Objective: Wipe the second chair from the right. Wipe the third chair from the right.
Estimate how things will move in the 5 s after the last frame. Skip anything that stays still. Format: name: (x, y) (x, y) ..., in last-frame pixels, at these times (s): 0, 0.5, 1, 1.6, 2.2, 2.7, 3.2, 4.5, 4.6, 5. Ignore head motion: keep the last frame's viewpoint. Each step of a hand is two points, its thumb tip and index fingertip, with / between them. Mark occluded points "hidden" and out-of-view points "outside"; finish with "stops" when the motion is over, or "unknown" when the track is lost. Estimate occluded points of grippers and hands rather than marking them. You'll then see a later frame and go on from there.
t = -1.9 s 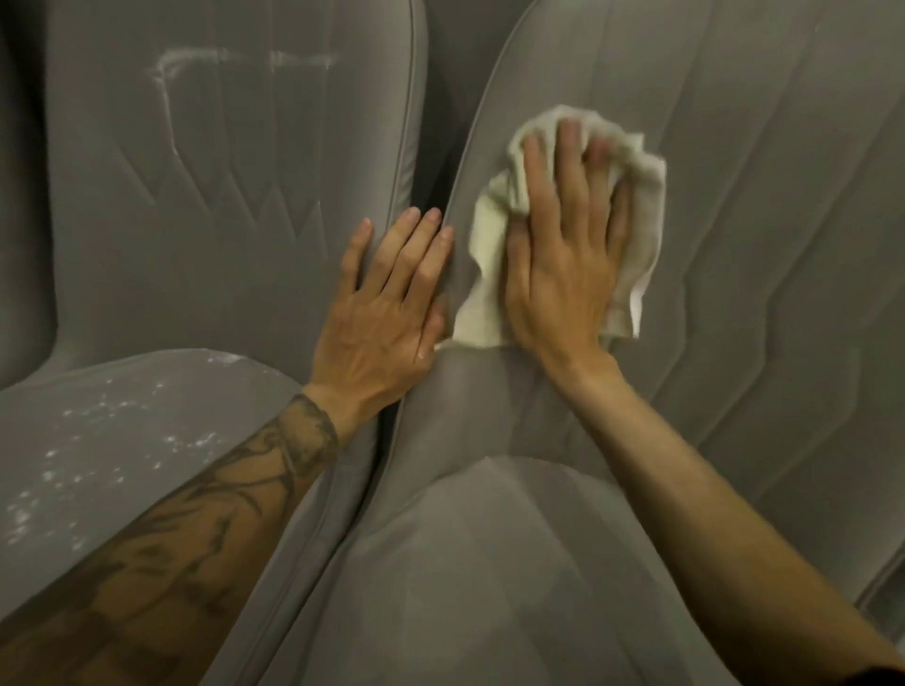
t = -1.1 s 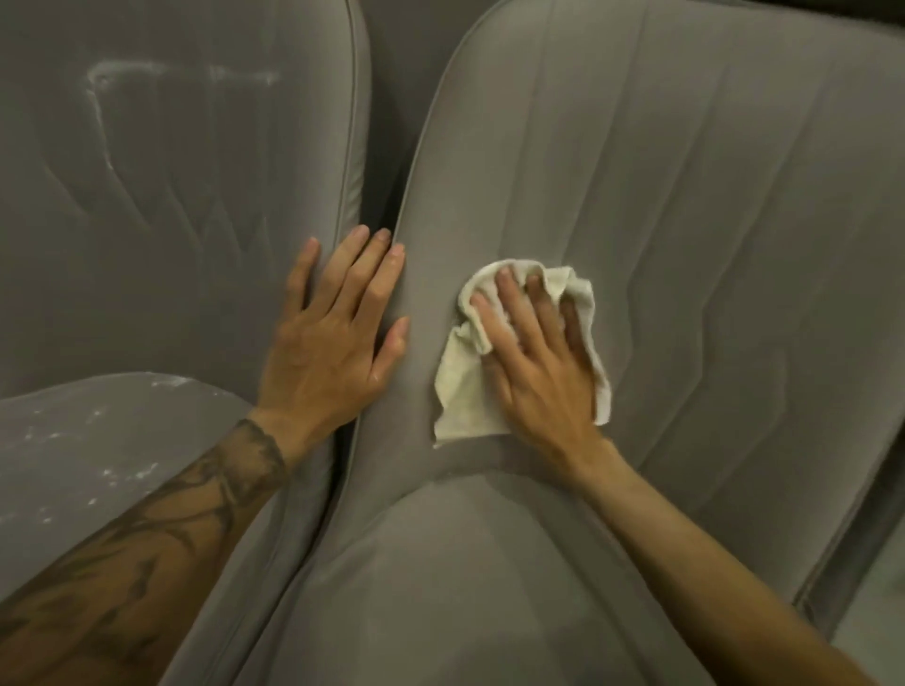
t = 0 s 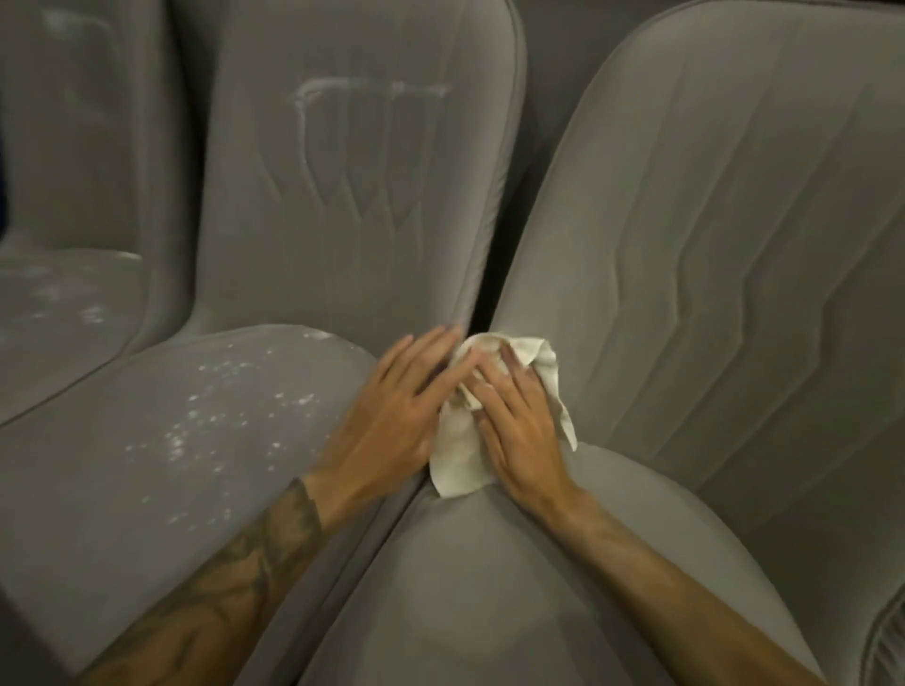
pale yellow cleaning cloth: (498, 407) (344, 440) (331, 434) (299, 452) (332, 438) (331, 469) (231, 565) (293, 462) (335, 430) (342, 419)
left hand: (438, 395)/(467, 347) (188, 534)/(202, 478) (115, 511)/(124, 474) (111, 484)/(117, 459) (70, 450)/(73, 429) (71, 454)/(75, 432) (75, 451)/(75, 427) stops
right hand: (482, 402)/(467, 359) (343, 412)/(342, 362) (284, 425)/(298, 392) (252, 458)/(263, 423) (302, 432)/(322, 400) (288, 466)/(309, 434) (154, 603)/(199, 544) (257, 448)/(283, 413) (305, 414)/(333, 388) (315, 404)/(338, 378)

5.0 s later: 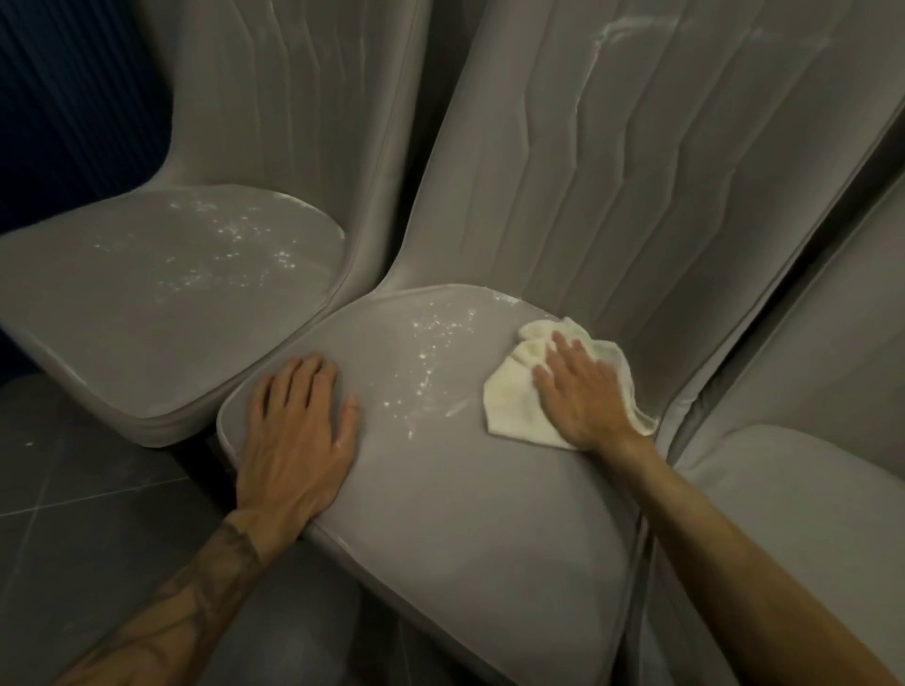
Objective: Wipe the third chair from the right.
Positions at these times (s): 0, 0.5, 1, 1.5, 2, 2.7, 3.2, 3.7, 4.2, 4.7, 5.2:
pale yellow cleaning cloth: (563, 388) (539, 374) (464, 339) (392, 357) (371, 374) (421, 425) (344, 435) (418, 499) (417, 457) (492, 333) (489, 328)
left hand: (350, 400)/(326, 374) (349, 399)/(329, 375) (295, 365)/(278, 349) (281, 366)/(271, 349) (278, 363)/(270, 349) (277, 364)/(271, 350) (274, 362)/(272, 349) (274, 364)/(271, 351) (272, 364)/(268, 351) (280, 366)/(270, 349) (279, 366)/(271, 348)
right hand: (542, 370)/(548, 344) (520, 354)/(529, 331) (441, 321)/(452, 298) (363, 351)/(371, 317) (329, 379)/(334, 341) (382, 419)/(388, 377) (294, 448)/(298, 393) (383, 512)/(380, 460) (388, 441)/(387, 394) (481, 312)/(495, 298) (482, 306)/(491, 303)

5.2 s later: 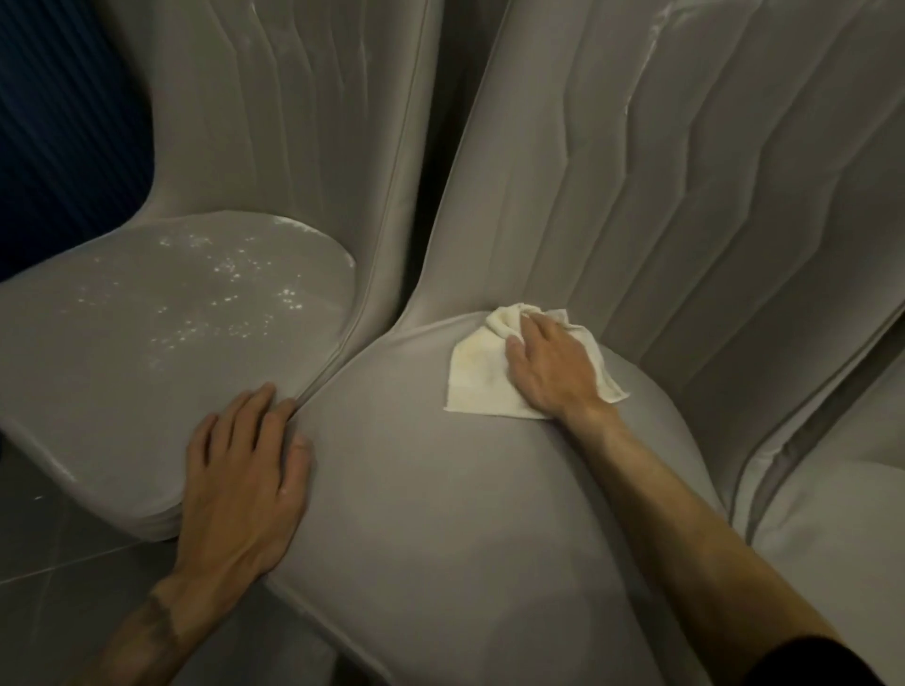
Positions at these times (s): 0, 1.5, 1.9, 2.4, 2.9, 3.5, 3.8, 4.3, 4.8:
pale yellow cleaning cloth: (526, 362) (356, 428) (429, 599) (329, 531) outside (708, 304) (779, 151) (871, 57) (887, 38)
left hand: (296, 440)/(284, 411) (219, 446)/(230, 430) (227, 453)/(212, 423) (233, 455)/(214, 428) (291, 456)/(277, 422) (426, 323)/(417, 296) (488, 208)/(486, 159) (520, 144)/(520, 65) (531, 116)/(533, 36)
right hand: (518, 339)/(526, 331) (321, 433)/(319, 391) (401, 667)/(369, 585) (278, 559)/(276, 486) outside/(596, 668) (705, 298)/(759, 258) (782, 124)/(856, 58) (884, 31)/outside (889, 8)/outside

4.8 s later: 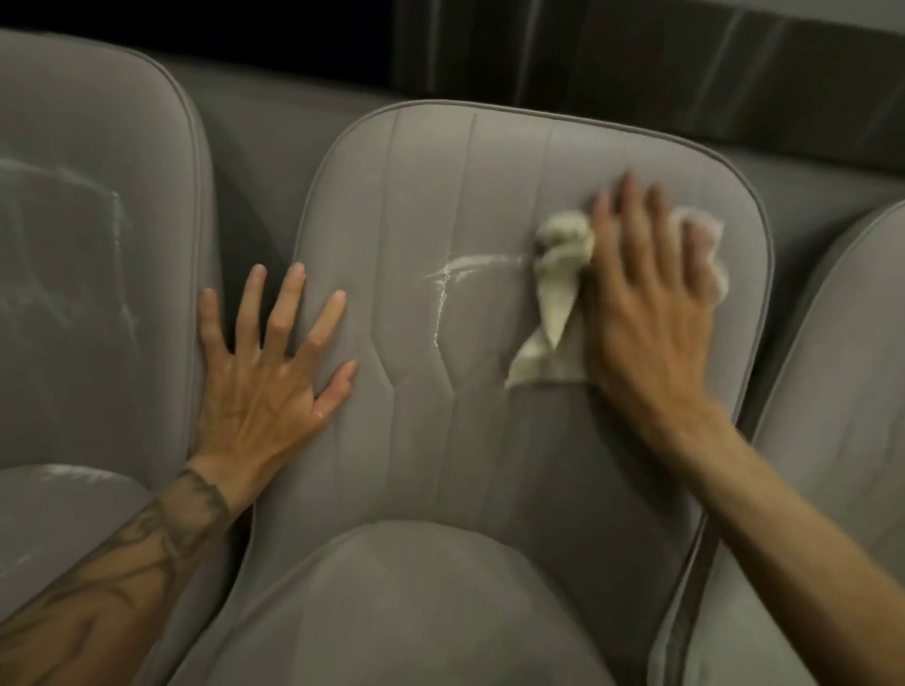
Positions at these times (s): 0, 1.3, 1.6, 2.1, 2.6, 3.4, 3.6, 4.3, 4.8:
pale yellow cleaning cloth: (615, 294) (494, 448) (505, 361) (480, 330) (400, 332) (433, 286) (429, 324) (375, 304) (318, 463)
left hand: (341, 352)/(324, 287) (340, 353)/(326, 287) (342, 355)/(330, 288) (339, 357)/(325, 286) (308, 352)/(290, 263) (306, 353)/(270, 259) (304, 354)/(267, 260) (298, 351)/(273, 259) (259, 319)/(270, 259)
right hand: (609, 269)/(622, 189) (478, 464)/(490, 406) (490, 364)/(524, 308) (465, 342)/(491, 280) (390, 335)/(405, 267) (416, 293)/(439, 227) (410, 329)/(414, 261) (361, 317)/(369, 245) (311, 476)/(307, 408)

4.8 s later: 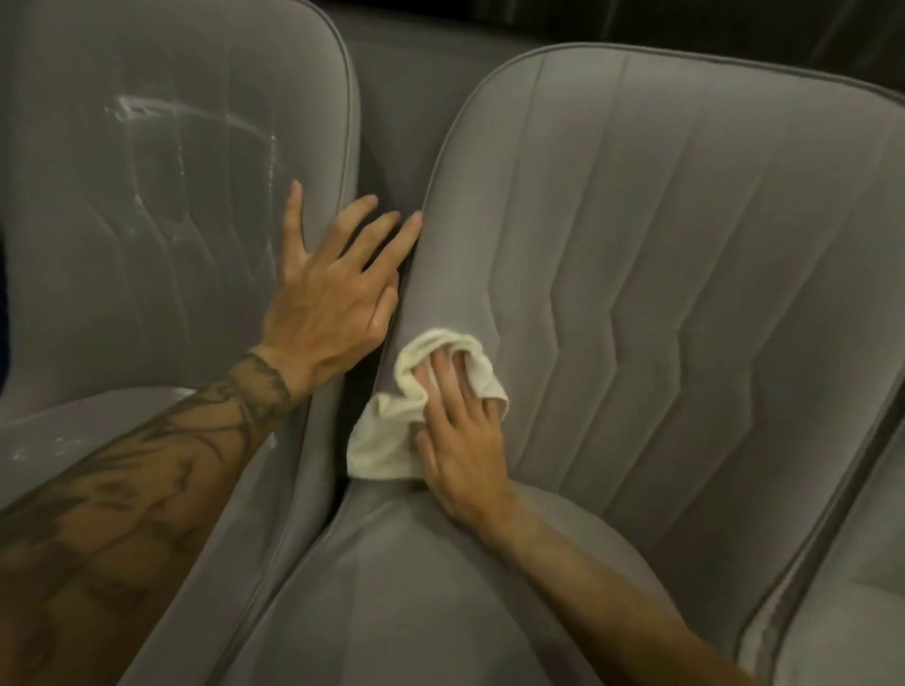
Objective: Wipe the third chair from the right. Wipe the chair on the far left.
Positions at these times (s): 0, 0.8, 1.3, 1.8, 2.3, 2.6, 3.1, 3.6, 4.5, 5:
pale yellow cleaning cloth: (427, 406) (529, 239) (554, 324) (494, 414) (479, 276) (519, 213) (498, 280) (423, 394) (185, 618) (185, 546)
left hand: (386, 264)/(402, 207) (405, 275)/(403, 208) (408, 278)/(399, 207) (406, 276)/(397, 205) (407, 277)/(396, 206) (406, 277)/(400, 207) (404, 274)/(396, 207) (399, 279)/(393, 211) outside outside
right hand: (418, 418)/(423, 352) (522, 244)/(559, 178) (542, 340)/(563, 279) (469, 420)/(489, 364) (458, 290)/(465, 226) (501, 228)/(517, 152) (486, 286)/(511, 228) (421, 399)/(436, 343) (97, 682)/(101, 608) (111, 571)/(136, 520)

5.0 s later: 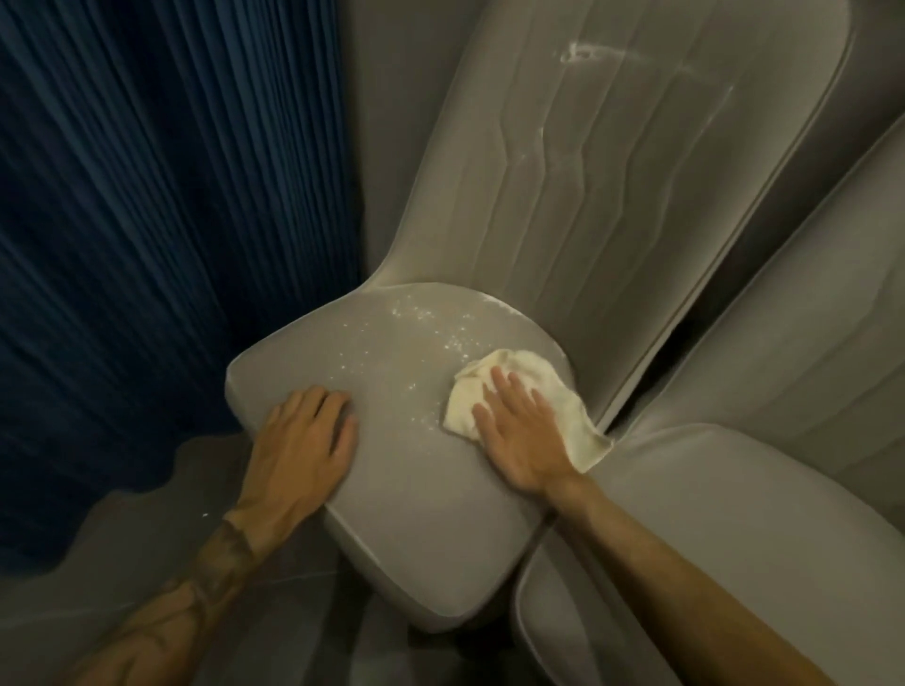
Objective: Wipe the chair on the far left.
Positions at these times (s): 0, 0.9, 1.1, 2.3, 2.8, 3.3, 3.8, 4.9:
pale yellow cleaning cloth: (523, 410) (520, 372) (515, 379) (467, 458) (467, 489) (542, 421) (527, 373) (433, 332)
left hand: (350, 420)/(345, 416) (334, 336)/(327, 344) (330, 336)/(327, 341) (322, 338)/(314, 340) stops
right hand: (481, 410)/(482, 381) (497, 365)/(503, 341) (475, 363)/(491, 340) (432, 431)/(460, 396) (440, 462)/(476, 426) (520, 389)/(548, 375) (499, 341)/(530, 327) (406, 317)/(422, 296)

